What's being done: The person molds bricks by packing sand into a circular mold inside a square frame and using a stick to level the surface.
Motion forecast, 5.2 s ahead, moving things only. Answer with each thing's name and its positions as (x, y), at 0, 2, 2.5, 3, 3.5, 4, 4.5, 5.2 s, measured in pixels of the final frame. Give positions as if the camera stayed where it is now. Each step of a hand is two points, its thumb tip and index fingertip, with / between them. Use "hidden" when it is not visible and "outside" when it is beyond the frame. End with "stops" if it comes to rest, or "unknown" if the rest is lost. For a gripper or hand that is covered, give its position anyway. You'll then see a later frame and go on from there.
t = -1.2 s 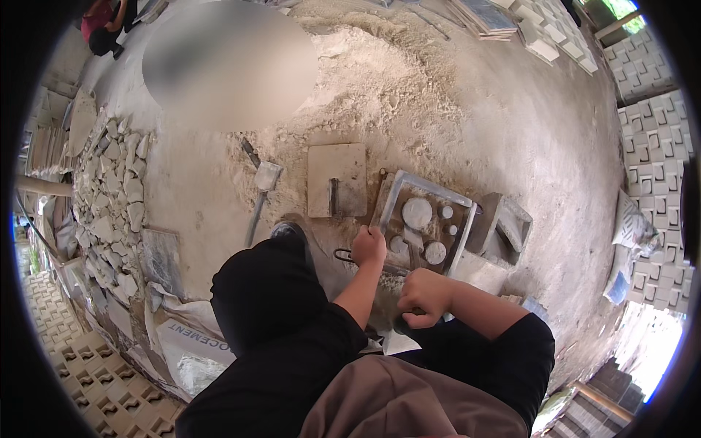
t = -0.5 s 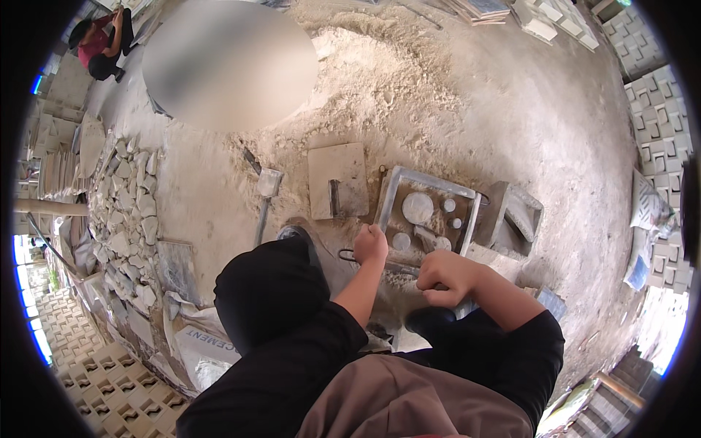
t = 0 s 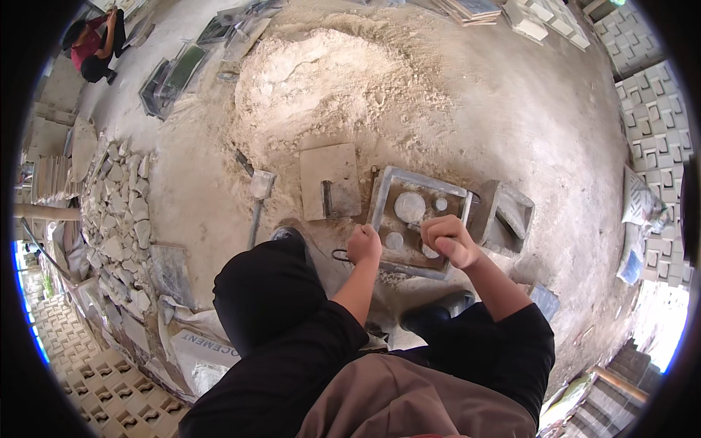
wooden-handled tamping hammer: (418, 229) (458, 212) (446, 228) (466, 225) (438, 198) hidden hidden hidden
right hand: (437, 243)/(443, 249) (491, 201)/(475, 221) (487, 230)/(456, 238) (526, 222)/(500, 236) (460, 182)/(454, 203) (447, 181)/(441, 200) (438, 179)/(433, 199) (445, 154)/(442, 178)

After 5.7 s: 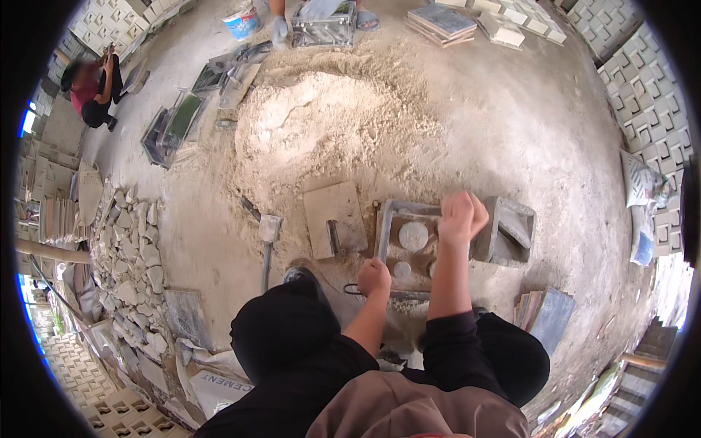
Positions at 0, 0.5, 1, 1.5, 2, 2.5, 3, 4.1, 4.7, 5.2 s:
wooden-handled tamping hammer: hidden hidden (454, 222) (475, 225) (477, 218) (467, 219) (456, 220) (460, 220) (468, 219) (467, 218)
right hand: (466, 200)/(462, 223) (459, 200)/(457, 221) (489, 212)/(484, 233) (510, 215)/(504, 234) (508, 210)/(504, 229) (485, 211)/(482, 220) (473, 215)/(471, 222) (485, 205)/(484, 215) (497, 206)/(494, 221) (487, 202)/(491, 214)

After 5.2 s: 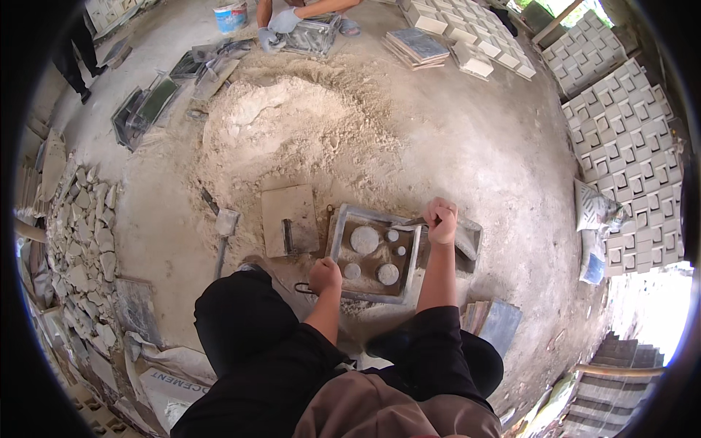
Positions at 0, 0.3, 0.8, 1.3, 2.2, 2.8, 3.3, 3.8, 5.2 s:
wooden-handled tamping hammer: (417, 221) (414, 235) (420, 241) (428, 232) stops
right hand: (438, 207)/(441, 218) (436, 228)/(436, 242) (458, 218)/(448, 237) (449, 210)/(449, 228) (444, 204)/(438, 225) (437, 204)/(436, 226) (445, 212)/(442, 231) (432, 205)/(432, 224) (441, 206)/(438, 227)

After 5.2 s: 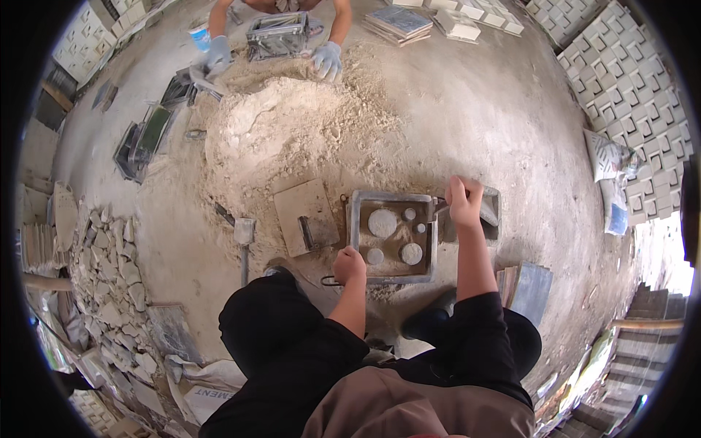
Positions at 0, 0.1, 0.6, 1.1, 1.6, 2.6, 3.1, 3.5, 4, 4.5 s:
wooden-handled tamping hammer: (440, 206) (436, 204) (444, 205) (439, 230) (451, 252) (438, 272) (446, 264) (442, 248) (445, 237) (439, 249)
left hand: (346, 246)/(348, 251) (347, 244)/(349, 250) (348, 245)/(350, 251) (336, 238)/(330, 242) (358, 233)/(339, 236) (370, 251)/(347, 253) (365, 245)/(349, 256) (367, 246)/(353, 258) (362, 243)/(356, 257) (358, 240)/(351, 253)
right hand: (451, 174)/(452, 196) (446, 177)/(447, 198) (461, 179)/(459, 199) (442, 196)/(441, 214) (459, 228)/(457, 248) (462, 257)/(456, 277) (469, 254)/(462, 275) (460, 239)/(456, 258) (470, 221)/(466, 242) (457, 229)/(456, 251)

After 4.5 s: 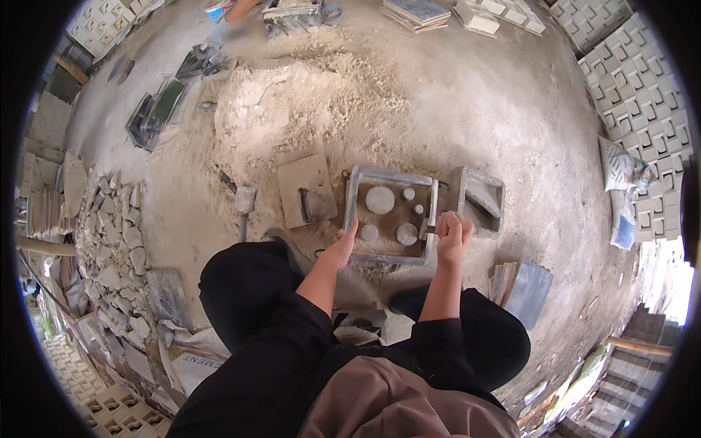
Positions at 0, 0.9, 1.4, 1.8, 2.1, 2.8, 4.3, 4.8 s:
wooden-handled tamping hammer: (430, 229) (423, 244) (423, 248) (429, 246) (425, 246) (426, 227) (427, 253) (435, 231)
right hand: (450, 210)/(448, 232) (446, 227)/(444, 248) (436, 232)/(435, 253) (440, 236)/(440, 253) (439, 237)/(442, 253) (438, 203)/(437, 222) (444, 246)/(438, 257) (458, 214)/(454, 230)

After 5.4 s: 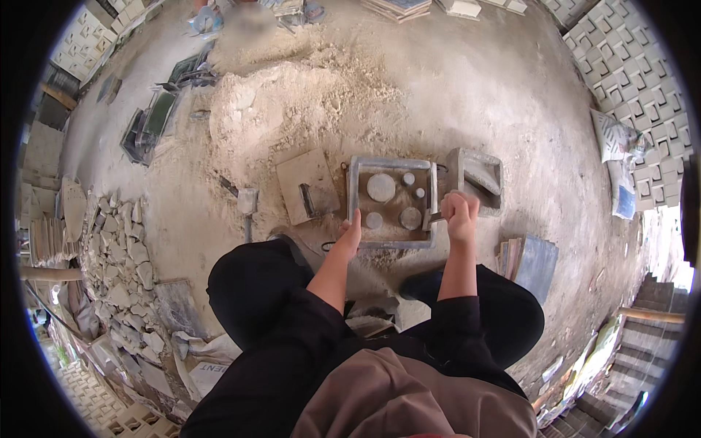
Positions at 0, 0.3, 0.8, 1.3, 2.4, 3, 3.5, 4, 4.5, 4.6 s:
wooden-handled tamping hammer: (435, 217) (437, 219) (429, 210) (431, 232) (424, 246) (418, 234) (430, 238) (418, 243) (388, 241) (386, 242)
left hand: (354, 211)/(353, 225) (359, 209)/(358, 224) (355, 210)/(353, 224) (353, 206)/(351, 219) (346, 223)/(347, 234) (351, 225)/(355, 236) (351, 226)/(351, 234) (341, 229)/(345, 233) (335, 232)/(348, 234) (336, 234)/(350, 234)
right hand: (452, 195)/(453, 215) (449, 198)/(452, 218) (443, 193)/(447, 213) (462, 211)/(454, 230) (444, 225)/(440, 249) (447, 230)/(444, 249) (463, 233)/(461, 253) (444, 238)/(440, 256) (415, 243)/(412, 263) (412, 245)/(411, 265)

